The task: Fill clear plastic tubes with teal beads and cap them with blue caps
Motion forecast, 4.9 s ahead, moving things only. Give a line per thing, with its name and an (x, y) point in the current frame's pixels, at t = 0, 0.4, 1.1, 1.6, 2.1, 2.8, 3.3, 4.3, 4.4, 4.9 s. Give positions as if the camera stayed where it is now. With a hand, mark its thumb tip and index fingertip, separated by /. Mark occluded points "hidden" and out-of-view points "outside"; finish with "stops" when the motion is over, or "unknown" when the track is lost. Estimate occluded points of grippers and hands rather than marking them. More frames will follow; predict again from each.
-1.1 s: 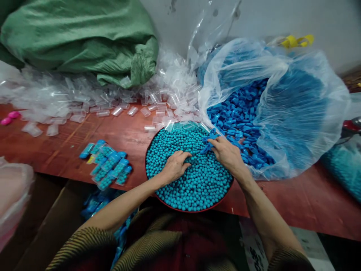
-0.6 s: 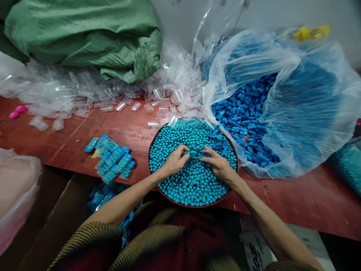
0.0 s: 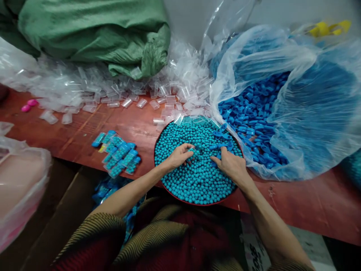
clear tube with teal beads: (194, 152) (196, 152) (195, 154) (195, 158) (196, 158) (197, 164) (196, 160) (133, 158) stops
blue plastic cap: hidden (203, 148) (199, 152) (196, 154) (199, 156) (197, 155) (196, 154) (138, 153) stops
blue plastic cap: hidden hidden hidden hidden hidden hidden hidden (214, 145) (216, 147) (211, 152)
left hand: (196, 152)/(195, 149) (197, 155)/(195, 151) (198, 158)/(200, 146) (197, 157)/(199, 151) (199, 159)/(199, 146) (201, 158)/(200, 153) (201, 158)/(199, 148) (182, 148)/(183, 142) (192, 149)/(192, 143) (197, 154)/(197, 151)
right hand: (212, 157)/(220, 153) (207, 150)/(203, 147) (202, 156)/(195, 150) (199, 158)/(192, 157) (207, 150)/(204, 140) (186, 170)/(200, 147) (187, 173)/(197, 143) (208, 145)/(214, 144) (210, 146)/(213, 144) (210, 152)/(210, 151)

